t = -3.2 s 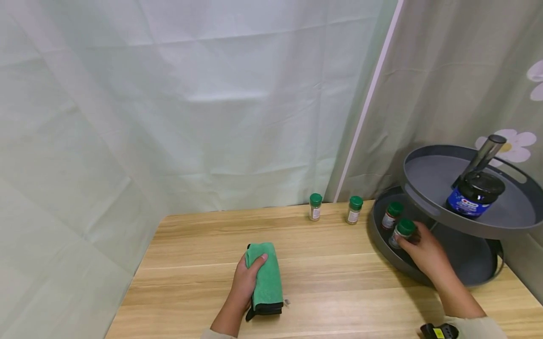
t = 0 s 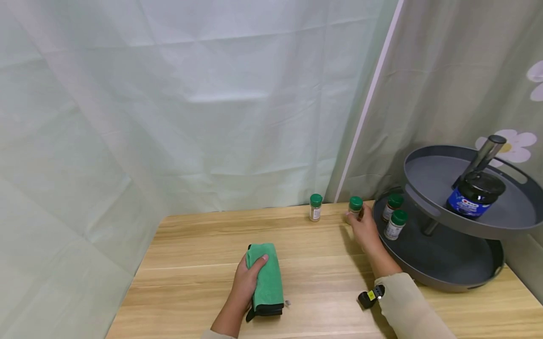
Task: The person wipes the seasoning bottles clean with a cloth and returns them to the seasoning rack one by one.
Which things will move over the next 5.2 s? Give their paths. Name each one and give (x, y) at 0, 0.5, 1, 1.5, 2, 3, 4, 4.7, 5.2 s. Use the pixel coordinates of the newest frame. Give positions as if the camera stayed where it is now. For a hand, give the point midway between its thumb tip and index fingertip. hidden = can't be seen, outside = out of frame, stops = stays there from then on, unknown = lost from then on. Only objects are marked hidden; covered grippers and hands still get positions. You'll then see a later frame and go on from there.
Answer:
green cloth with black trim: (267, 280) (267, 279) (269, 278) (278, 275) (283, 271) (282, 276) stops
green-capped bottle of tan seasoning: (355, 209) (350, 212) (342, 215) (330, 227) (320, 244) (316, 250) (315, 246) (316, 245) (313, 251)
left hand: (254, 252) (254, 252) (256, 249) (269, 245) (278, 242) (283, 249) stops
right hand: (345, 208) (340, 211) (330, 213) (315, 225) (301, 244) (297, 250) (298, 248) (300, 247) (296, 252)

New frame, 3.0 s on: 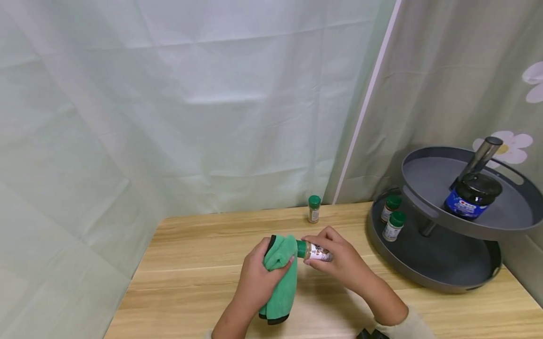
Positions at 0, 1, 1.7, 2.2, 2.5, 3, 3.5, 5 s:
green cloth with black trim: (280, 278) (278, 276) (282, 280) (279, 278) (275, 275) (270, 276) (271, 279) (299, 289)
green-capped bottle of tan seasoning: (314, 251) (313, 248) (314, 246) (311, 253) (309, 254) (307, 254) (304, 255) (321, 246)
left hand: (281, 251) (278, 249) (282, 253) (279, 250) (275, 246) (265, 245) (263, 248) (302, 266)
right hand: (295, 252) (296, 249) (298, 249) (294, 253) (292, 254) (289, 255) (288, 257) (311, 232)

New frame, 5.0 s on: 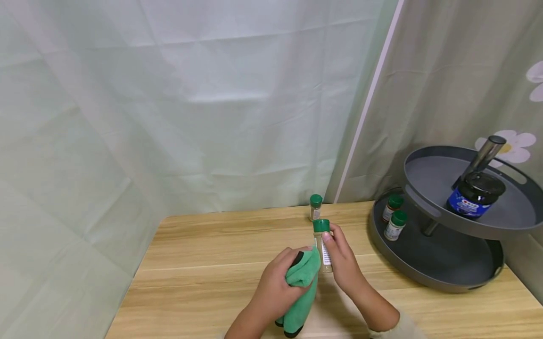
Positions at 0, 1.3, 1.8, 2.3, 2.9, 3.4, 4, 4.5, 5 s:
green cloth with black trim: (301, 287) (298, 284) (301, 286) (291, 276) (305, 289) (299, 284) (295, 280) (304, 288) (298, 283)
green-capped bottle of tan seasoning: (323, 245) (318, 249) (319, 247) (311, 258) (325, 244) (316, 249) (314, 253) (324, 244) (316, 249)
left hand: (303, 265) (299, 255) (301, 256) (287, 245) (307, 267) (298, 255) (293, 251) (307, 263) (296, 254)
right hand: (313, 231) (307, 234) (311, 230) (299, 240) (321, 226) (310, 231) (303, 235) (318, 225) (305, 233)

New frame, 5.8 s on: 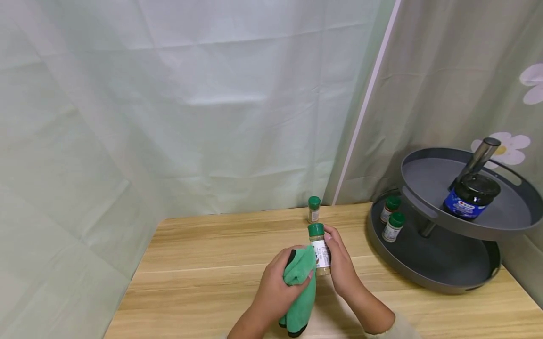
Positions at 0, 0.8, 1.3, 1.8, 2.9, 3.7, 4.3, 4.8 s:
green cloth with black trim: (300, 287) (295, 284) (290, 280) (300, 289) (291, 281) (298, 285) (289, 277) (288, 277)
green-capped bottle of tan seasoning: (319, 249) (315, 251) (311, 258) (320, 246) (315, 256) (326, 241) (319, 241) (317, 243)
left hand: (302, 261) (294, 256) (287, 249) (302, 262) (293, 256) (294, 254) (280, 247) (277, 245)
right hand: (312, 231) (300, 238) (299, 241) (309, 232) (300, 242) (311, 229) (305, 236) (304, 238)

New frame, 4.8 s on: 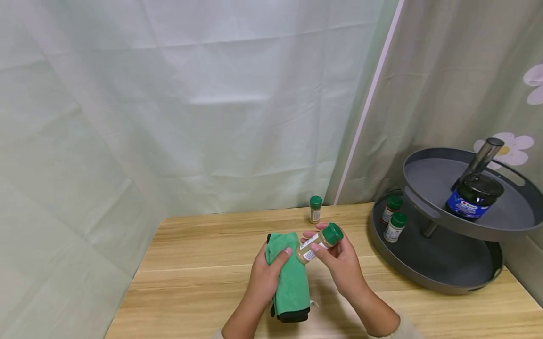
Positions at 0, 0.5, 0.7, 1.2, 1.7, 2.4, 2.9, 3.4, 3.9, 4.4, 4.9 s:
green cloth with black trim: (289, 277) (294, 282) (295, 286) (289, 284) (289, 282) (294, 286) (290, 277) (286, 273) (277, 271) (270, 277) (267, 282)
green-capped bottle of tan seasoning: (319, 243) (319, 243) (321, 242) (322, 239) (321, 242) (324, 239) (323, 239) (341, 227) (370, 230) (395, 235) (414, 239)
left hand: (279, 244) (287, 252) (290, 254) (284, 252) (282, 250) (288, 255) (280, 246) (273, 243) (265, 242) (256, 248) (254, 253)
right hand: (305, 237) (306, 237) (308, 236) (309, 234) (308, 238) (311, 233) (308, 233) (327, 224) (356, 225) (382, 229) (402, 237)

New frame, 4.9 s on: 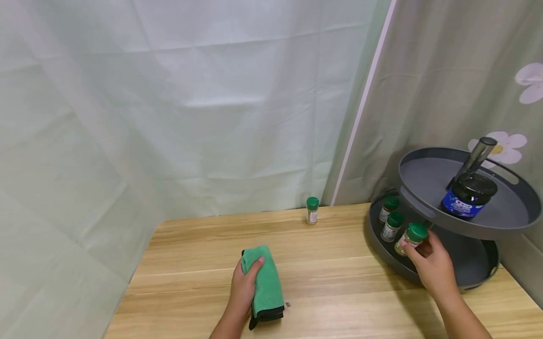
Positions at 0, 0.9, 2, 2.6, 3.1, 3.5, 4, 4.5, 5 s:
green-capped bottle of tan seasoning: (411, 239) (411, 248) (395, 229) (390, 221) stops
right hand: (399, 237) (402, 247) (387, 230) (387, 223) (362, 220) (330, 218) (316, 215) (306, 209) (299, 212)

